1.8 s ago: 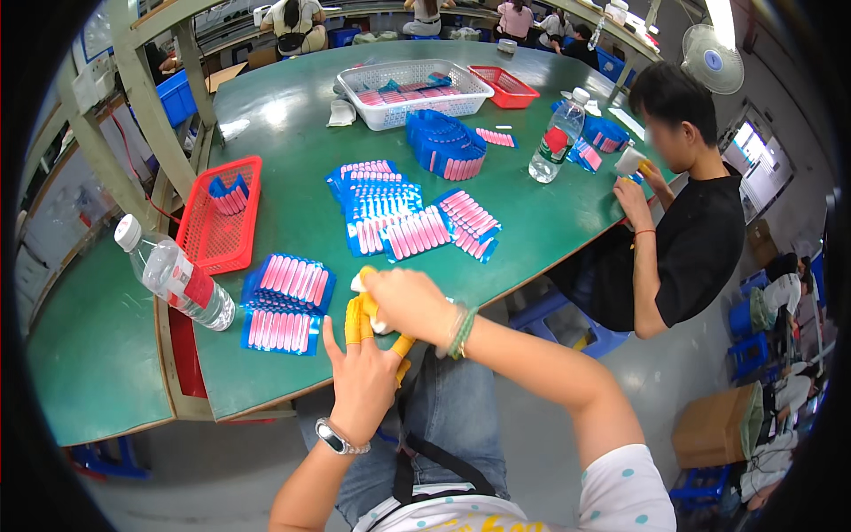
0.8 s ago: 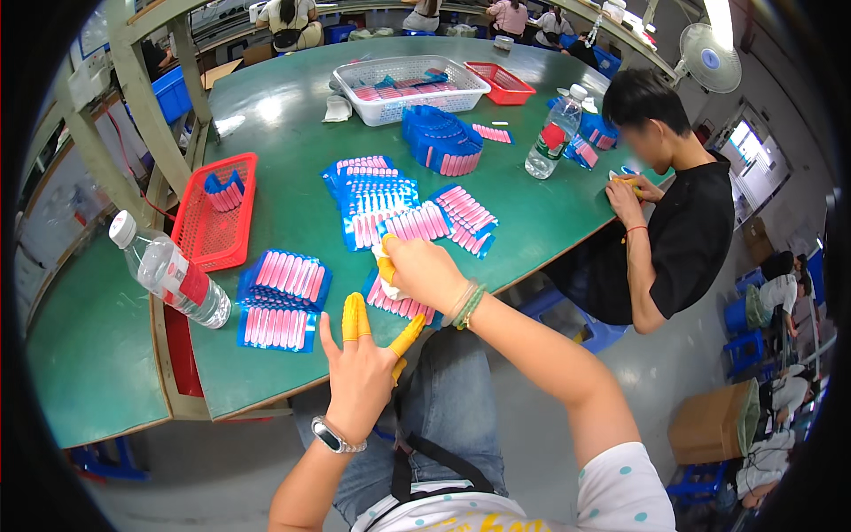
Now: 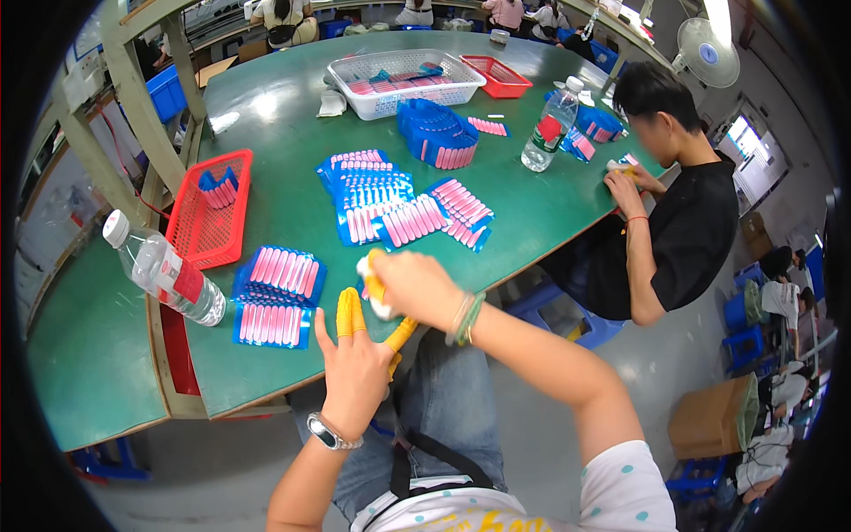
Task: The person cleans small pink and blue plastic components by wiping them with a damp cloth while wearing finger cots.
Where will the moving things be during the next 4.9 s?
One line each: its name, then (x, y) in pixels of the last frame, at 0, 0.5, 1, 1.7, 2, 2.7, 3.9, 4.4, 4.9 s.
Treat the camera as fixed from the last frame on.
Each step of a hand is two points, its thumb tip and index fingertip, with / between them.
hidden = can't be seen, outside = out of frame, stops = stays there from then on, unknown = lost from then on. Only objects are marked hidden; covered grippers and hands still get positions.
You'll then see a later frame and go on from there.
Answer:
white wiping cloth: (374, 285) (370, 301) (370, 303) (405, 265) (402, 300) (440, 295) (464, 241) (408, 266) (374, 286)
blue sheet of pink components: (366, 293) hidden hidden (403, 293) (384, 288) (401, 294) (285, 270) stops
blue sheet of pink components: (412, 221) (412, 221) (412, 221) (412, 221) (412, 221) (412, 221) (414, 225) (397, 315) (403, 320)
left hand: (390, 355)/(407, 324) (392, 357)/(407, 324) (390, 355)/(411, 323) (402, 352)/(406, 311) (396, 350)/(374, 308) (398, 353)/(402, 310) (438, 281)/(412, 243) (417, 359)/(415, 309) (398, 368)/(407, 328)
right hand: (382, 286)/(383, 271) (378, 301)/(379, 286) (368, 301)/(368, 284) (405, 265)/(412, 254) (412, 297)/(414, 285) (444, 294)/(452, 287) (470, 225)/(470, 228) (407, 255)/(411, 249) (380, 283)/(378, 270)

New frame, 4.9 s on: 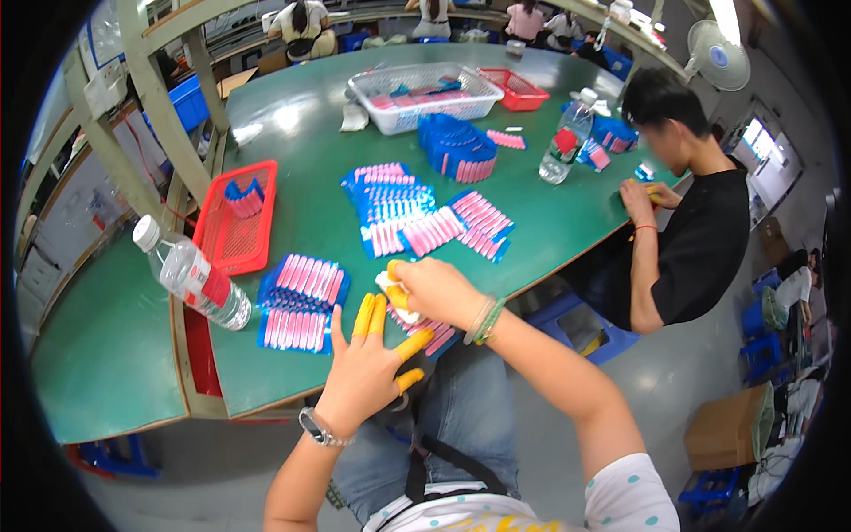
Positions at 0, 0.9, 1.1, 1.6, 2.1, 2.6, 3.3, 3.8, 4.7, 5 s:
white wiping cloth: (395, 294) (395, 298) (396, 302) (414, 270) (406, 276) (407, 292) (442, 284) (430, 333) (466, 287) (468, 259)
blue sheet of pink components: (423, 326) (418, 319) (420, 316) (425, 309) (421, 311) (413, 307) (425, 308) (420, 305) (407, 305) (316, 283)
left hand: (417, 373)/(427, 335) (422, 357)/(432, 327) (419, 359)/(432, 328) (424, 360)/(436, 329) (419, 362)/(431, 333) (417, 361)/(434, 330) (416, 361)/(403, 314) (413, 361)/(417, 319) (416, 360)/(402, 314) (331, 319)/(306, 285)
right hand: (402, 291)/(400, 278) (401, 300)/(403, 284) (402, 300)/(405, 287) (414, 273)/(420, 260) (413, 279)/(416, 264) (413, 295)/(415, 279) (448, 284)/(453, 271) (442, 327)/(445, 319) (467, 284)/(475, 278) (471, 246)/(475, 248)

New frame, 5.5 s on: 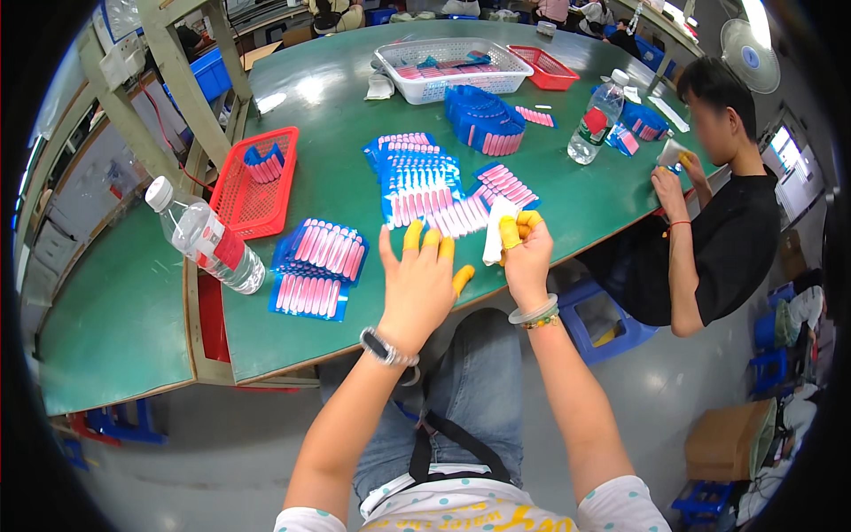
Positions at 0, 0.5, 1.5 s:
white wiping cloth: (497, 230) (424, 257) (429, 249)
blue sheet of pink components: (459, 218) (448, 231) (426, 259)
left hand: (466, 268)/(444, 235) (445, 330)/(456, 286) (448, 324)/(452, 289)
right hand: (506, 216)/(508, 219) (430, 256)/(432, 241) (436, 254)/(435, 239)

